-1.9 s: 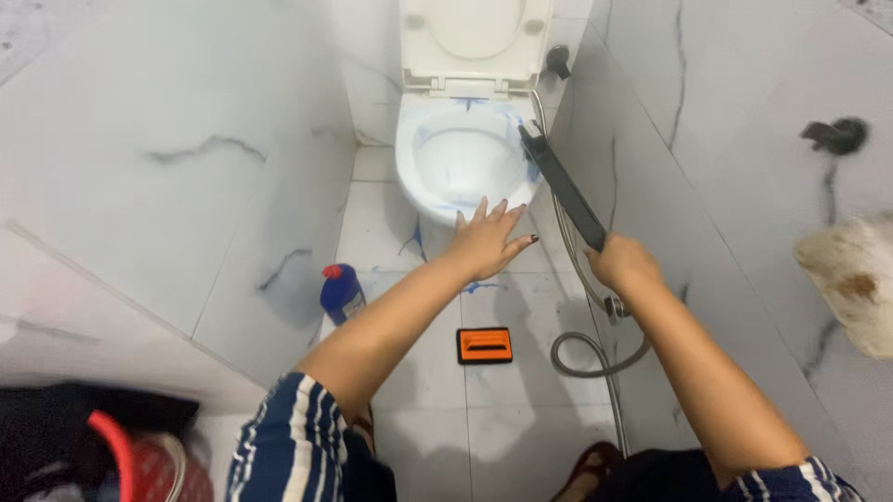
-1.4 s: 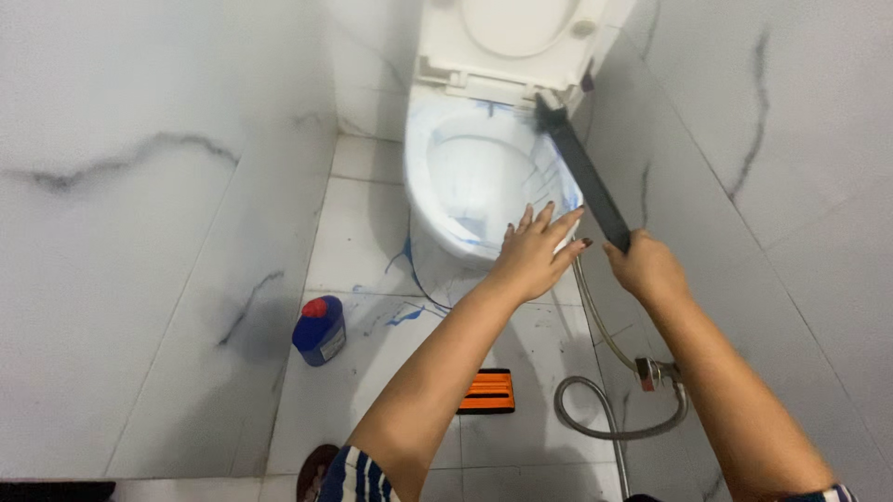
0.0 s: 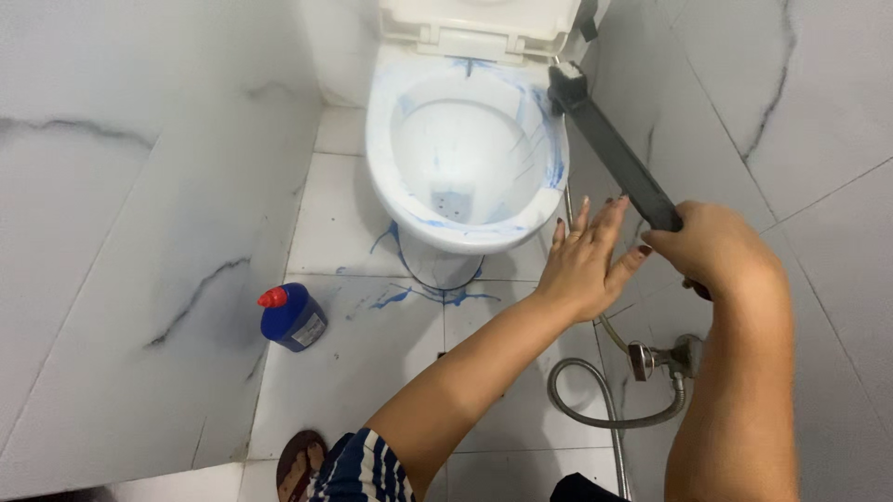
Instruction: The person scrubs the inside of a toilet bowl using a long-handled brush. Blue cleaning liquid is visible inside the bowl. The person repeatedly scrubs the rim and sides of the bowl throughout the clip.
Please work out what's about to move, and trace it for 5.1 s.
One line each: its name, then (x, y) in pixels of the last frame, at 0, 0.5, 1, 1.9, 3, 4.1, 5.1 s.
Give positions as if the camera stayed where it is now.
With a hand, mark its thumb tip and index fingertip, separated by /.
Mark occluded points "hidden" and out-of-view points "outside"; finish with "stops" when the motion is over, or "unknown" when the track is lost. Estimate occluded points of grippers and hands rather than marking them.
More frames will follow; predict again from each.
black long-handled toilet brush: (627, 170) (622, 167) (634, 185) (612, 185) (655, 184) (659, 241) (658, 290)
left hand: (642, 253)/(625, 201) (618, 239)/(617, 207) (612, 228)/(614, 196) (631, 240)/(636, 210) (643, 247)/(637, 205) (643, 302)/(690, 253) (624, 278)/(665, 240)
right hand: (649, 242)/(668, 251) (643, 242)/(662, 243) (661, 262)/(671, 259) (680, 246)/(681, 236) (720, 250)/(761, 252) (742, 353)/(776, 345) (752, 384)/(800, 369)

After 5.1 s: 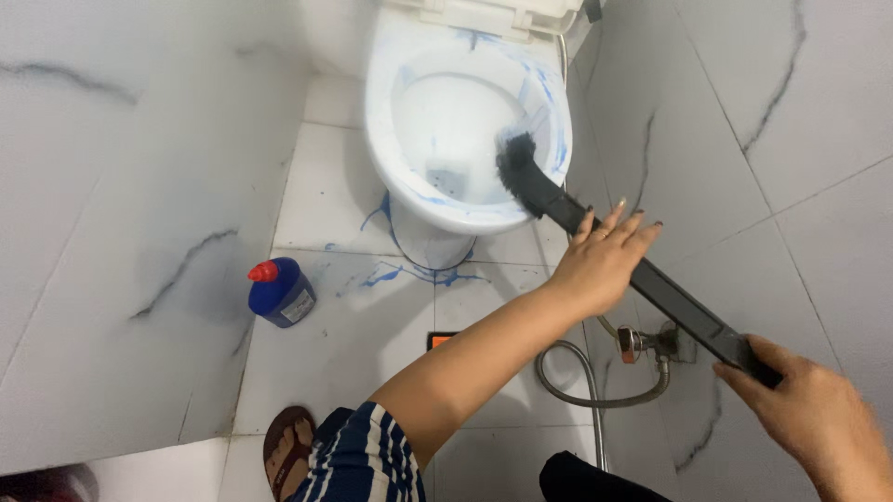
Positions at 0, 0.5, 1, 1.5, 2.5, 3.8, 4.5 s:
black long-handled toilet brush: (642, 275) (645, 250) (610, 211) (594, 192) (626, 153) (641, 98) (717, 17)
left hand: (613, 262)/(654, 226) (620, 257)/(633, 219) (635, 254)/(627, 217) (611, 240)/(606, 198) (599, 217)/(589, 183) (611, 184)/(593, 147) (574, 186)/(568, 130)
right hand: (723, 364)/(767, 352) (714, 343)/(749, 330) (671, 295)/(698, 288) (617, 234)/(643, 236) (653, 226)/(676, 228) (707, 116)/(708, 105) (744, 33)/(758, 6)

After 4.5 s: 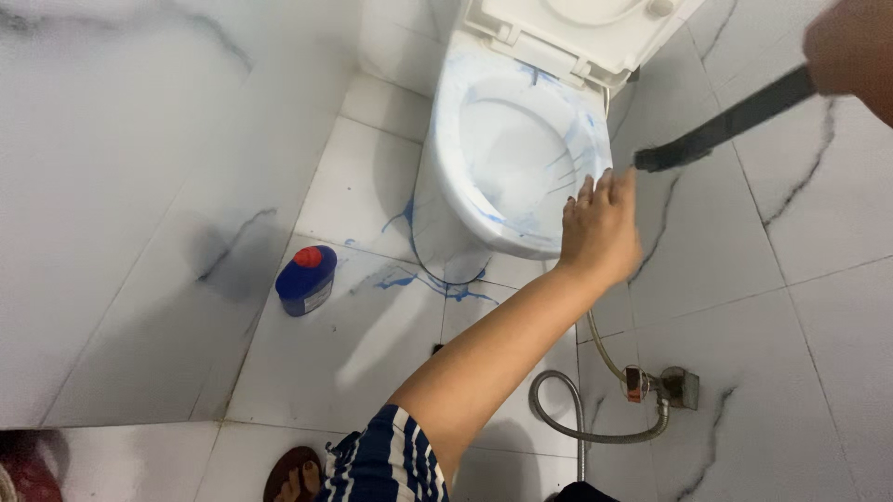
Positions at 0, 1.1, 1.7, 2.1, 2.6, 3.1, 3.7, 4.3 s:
black long-handled toilet brush: (760, 106) (683, 98) (663, 127) (660, 114) (664, 105) (671, 123) (704, 133) (696, 138)
left hand: (622, 224)/(627, 173) (606, 217)/(606, 172) (598, 214)/(602, 169) (597, 221)/(600, 175) (593, 220)/(600, 176) (596, 221)/(601, 178) (593, 225)/(599, 187) (577, 206)/(579, 180)
right hand: (782, 125)/(796, 105) (749, 113)/(766, 96) (724, 121)/(732, 112) (731, 113)/(741, 110) (724, 105)/(733, 107) (740, 129)/(753, 116) (763, 142)/(783, 122) (773, 164)/(799, 137)

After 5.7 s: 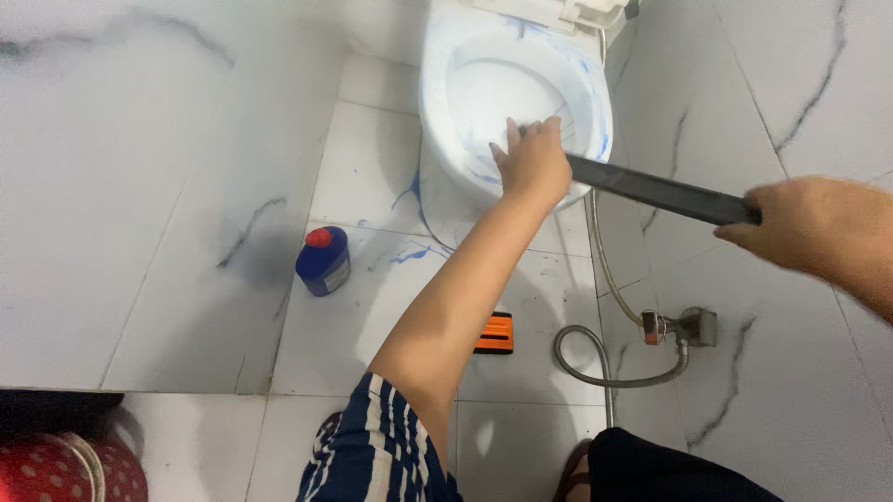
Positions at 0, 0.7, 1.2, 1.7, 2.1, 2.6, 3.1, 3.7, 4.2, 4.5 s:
black long-handled toilet brush: (663, 192) (642, 280) (609, 275) (554, 243) (500, 159) (525, 129) (534, 183) (520, 158) (519, 145) (515, 161)
left hand: (550, 154)/(551, 127) (601, 165)/(609, 138) (630, 200)/(661, 174) (617, 174)/(639, 144) (576, 140)/(588, 104) (559, 143)/(568, 118) (549, 138)/(556, 111) (555, 136)/(553, 112) (562, 137)/(554, 117) (559, 126)/(551, 104)
right hand: (723, 237)/(765, 241) (684, 370)/(712, 366) (653, 365)/(681, 346) (609, 340)/(637, 320) (553, 236)/(574, 225) (557, 193)/(576, 194) (559, 198)/(556, 230) (539, 180)/(524, 215) (533, 178)/(524, 208) (533, 188)/(528, 218)

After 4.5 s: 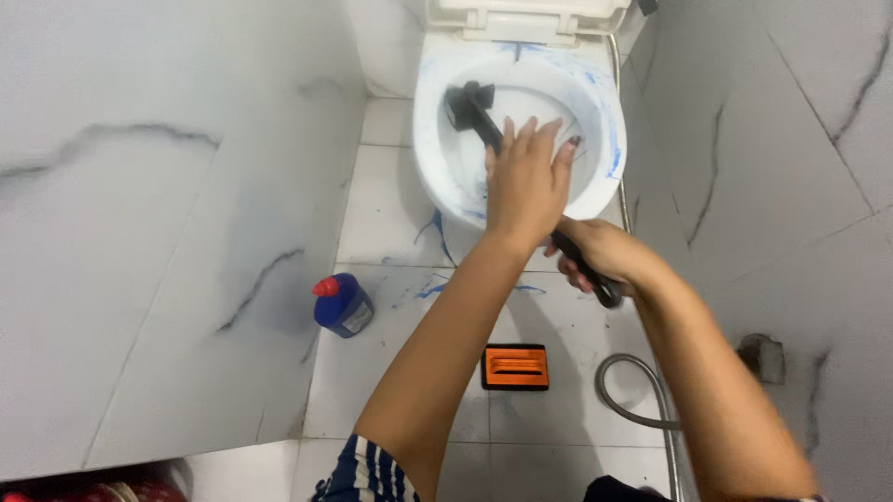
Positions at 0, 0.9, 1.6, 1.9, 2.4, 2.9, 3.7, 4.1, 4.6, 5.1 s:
black long-handled toilet brush: (530, 191) (541, 201) (524, 190) (508, 175) (543, 185) (522, 204) (543, 196) (552, 201) (531, 189) (533, 142)
left hand: (572, 150)/(561, 125) (564, 155)/(558, 138) (571, 164)/(565, 149) (553, 163)/(546, 167) (578, 173)/(567, 181) (575, 195)/(544, 227) (595, 177)/(578, 211) (549, 146)/(549, 158) (546, 152)/(538, 184) (522, 141)/(524, 158)
right hand: (554, 218)/(553, 252) (561, 229)/(562, 264) (545, 225)/(544, 256) (553, 211)/(548, 254) (569, 222)/(577, 258) (545, 230)/(548, 263) (564, 201)/(579, 237) (563, 203)/(575, 238) (548, 195)/(555, 228) (552, 158)/(553, 165)

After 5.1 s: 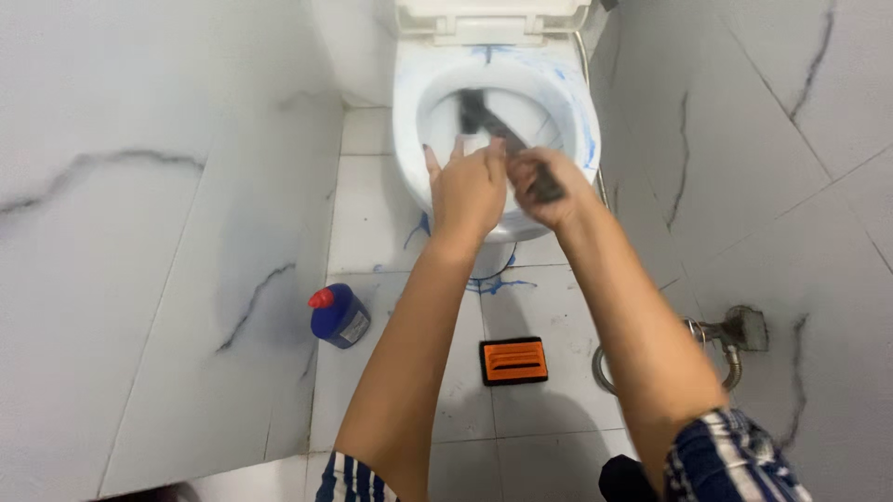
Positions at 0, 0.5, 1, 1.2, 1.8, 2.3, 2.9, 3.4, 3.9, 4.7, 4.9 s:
black long-handled toilet brush: (511, 142) (535, 162) (517, 149) (527, 156) (591, 180) (594, 189) (617, 183) (621, 140) (613, 109) (587, 117) (573, 84)
left hand: (499, 141)/(502, 158) (457, 123)/(474, 130) (476, 122)/(480, 134) (482, 120)/(484, 130) (532, 173)/(535, 143) (522, 192)/(545, 150) (517, 201)/(540, 143) (533, 205)/(554, 153) (519, 194)/(532, 140) (480, 164)/(488, 124) (477, 165)/(490, 126)
right hand: (530, 157)/(531, 164) (524, 177)/(518, 183) (531, 195)/(524, 212) (556, 194)/(554, 211) (608, 199)/(618, 219) (615, 206)/(626, 228) (645, 193)/(650, 211) (665, 138)/(670, 138) (663, 111)/(653, 105) (612, 120)/(619, 90) (613, 100)/(617, 74)

